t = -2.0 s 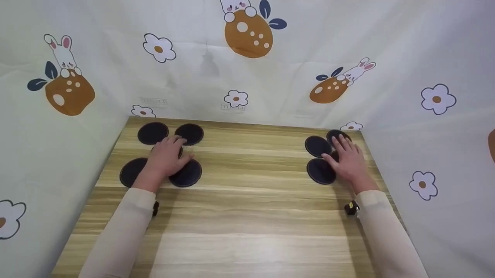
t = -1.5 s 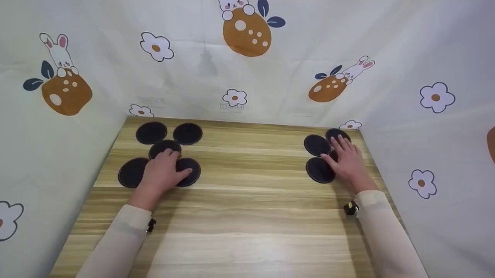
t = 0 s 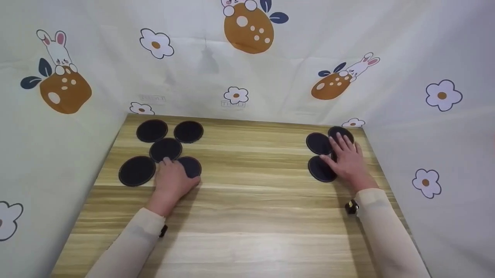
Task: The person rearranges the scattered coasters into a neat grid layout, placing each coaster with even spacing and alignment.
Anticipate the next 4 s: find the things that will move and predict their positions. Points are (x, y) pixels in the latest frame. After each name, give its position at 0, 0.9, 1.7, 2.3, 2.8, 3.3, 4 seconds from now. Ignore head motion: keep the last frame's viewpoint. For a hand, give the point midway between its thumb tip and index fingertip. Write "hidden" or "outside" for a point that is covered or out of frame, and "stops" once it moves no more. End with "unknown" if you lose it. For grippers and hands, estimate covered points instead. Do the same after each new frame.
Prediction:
round black coaster: (186, 170) (198, 161) (210, 149) (222, 140) (229, 132) (231, 127) (230, 126)
left hand: (182, 174) (194, 165) (208, 152) (219, 143) (227, 135) (229, 131) (228, 130)

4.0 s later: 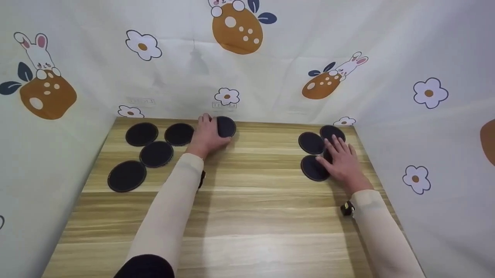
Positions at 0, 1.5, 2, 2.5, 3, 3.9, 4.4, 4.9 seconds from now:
left hand: (220, 131) (220, 137) (220, 136) (219, 136) (206, 138) (166, 152) (137, 161) (124, 172)

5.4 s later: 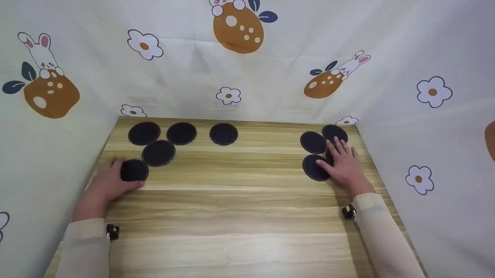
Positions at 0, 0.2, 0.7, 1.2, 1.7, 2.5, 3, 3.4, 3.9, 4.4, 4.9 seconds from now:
round black coaster: (131, 173) (132, 173) (132, 173) (133, 172) (150, 161) (179, 150) (189, 149) (199, 146) (211, 142) (226, 137) (240, 135)
left hand: (131, 172) (132, 174) (130, 176) (131, 175) (148, 164) (177, 154) (187, 152) (197, 149) (208, 146) (224, 140) (237, 138)

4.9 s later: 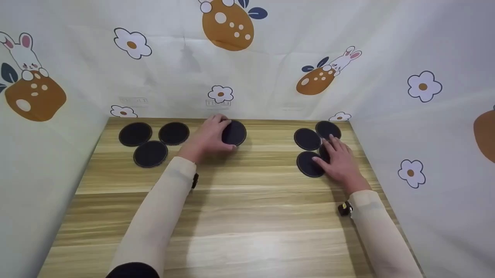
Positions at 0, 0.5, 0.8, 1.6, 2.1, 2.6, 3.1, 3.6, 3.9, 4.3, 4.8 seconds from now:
round black coaster: (233, 134) (242, 129) (246, 127) (250, 128) (249, 129) (249, 131) (247, 132) stops
left hand: (230, 137) (239, 132) (243, 131) (247, 131) (246, 132) (247, 134) (245, 135) (244, 137) (245, 137) (244, 137) (238, 134)

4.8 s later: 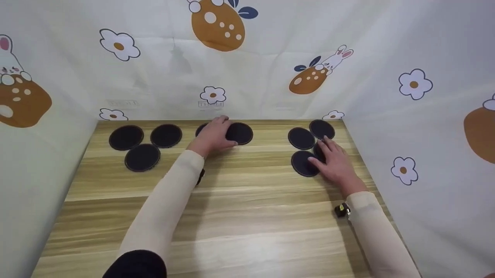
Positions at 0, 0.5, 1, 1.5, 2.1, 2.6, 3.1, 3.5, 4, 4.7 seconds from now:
left hand: (231, 135) (207, 141) (193, 150) (202, 151) unknown
right hand: (311, 151) (305, 151) (299, 150) (298, 152) (295, 154) (298, 155) (300, 161) (300, 165) stops

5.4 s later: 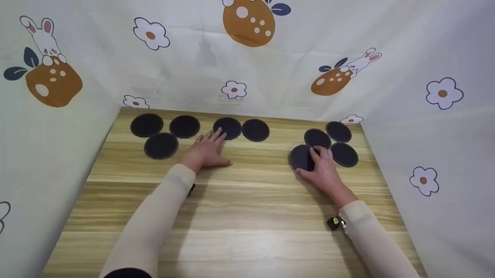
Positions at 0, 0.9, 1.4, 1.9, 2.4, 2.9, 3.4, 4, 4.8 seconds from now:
round black coaster: (303, 158) (294, 141) (289, 133) (287, 129) (286, 127) (283, 131) stops
right hand: (301, 161) (291, 142) (286, 135) (283, 131) (282, 130) (279, 133) (280, 134) unknown

